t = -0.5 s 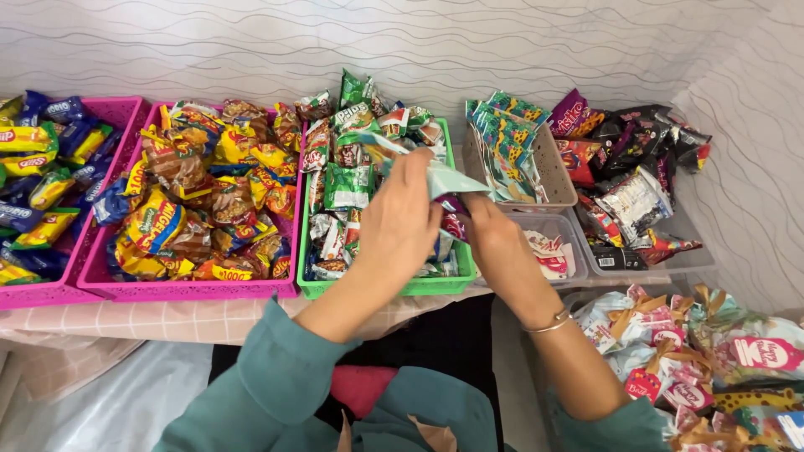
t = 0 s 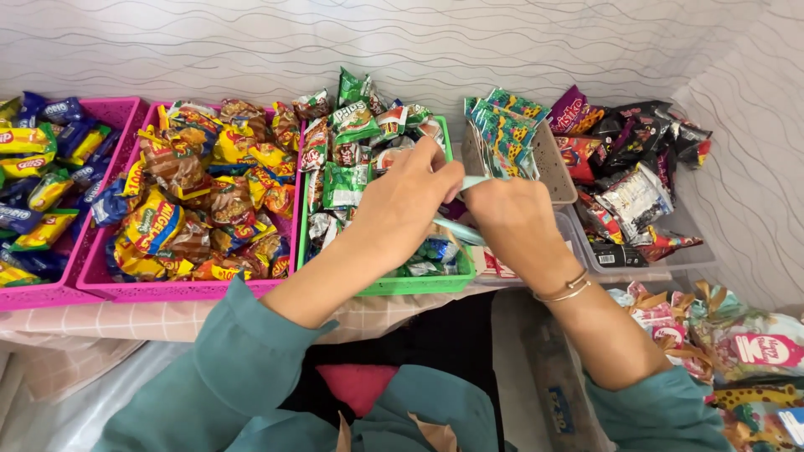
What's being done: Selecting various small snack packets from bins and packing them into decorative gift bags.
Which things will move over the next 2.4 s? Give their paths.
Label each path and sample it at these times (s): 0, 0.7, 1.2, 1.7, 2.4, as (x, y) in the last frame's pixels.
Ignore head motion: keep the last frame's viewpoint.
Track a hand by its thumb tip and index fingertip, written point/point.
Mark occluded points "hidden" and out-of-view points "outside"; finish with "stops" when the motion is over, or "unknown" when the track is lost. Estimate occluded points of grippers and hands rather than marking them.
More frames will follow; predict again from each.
mint green gift bag with tan ribbon: (455, 216) (422, 225) (351, 205) (335, 176) (355, 196)
purple snack packet: hidden hidden hidden (341, 173) (351, 193)
white and orange snack packet: (428, 129) (428, 129) (428, 129) (419, 113) (434, 116)
left hand: (430, 207)/(441, 196) (411, 199)/(420, 201) (315, 179)/(337, 176) (284, 171)/(321, 141) (313, 199)/(347, 164)
right hand: (478, 200)/(485, 212) (443, 210)/(442, 218) (433, 143)/(427, 136) (422, 124)/(412, 103) (446, 133)/(463, 101)

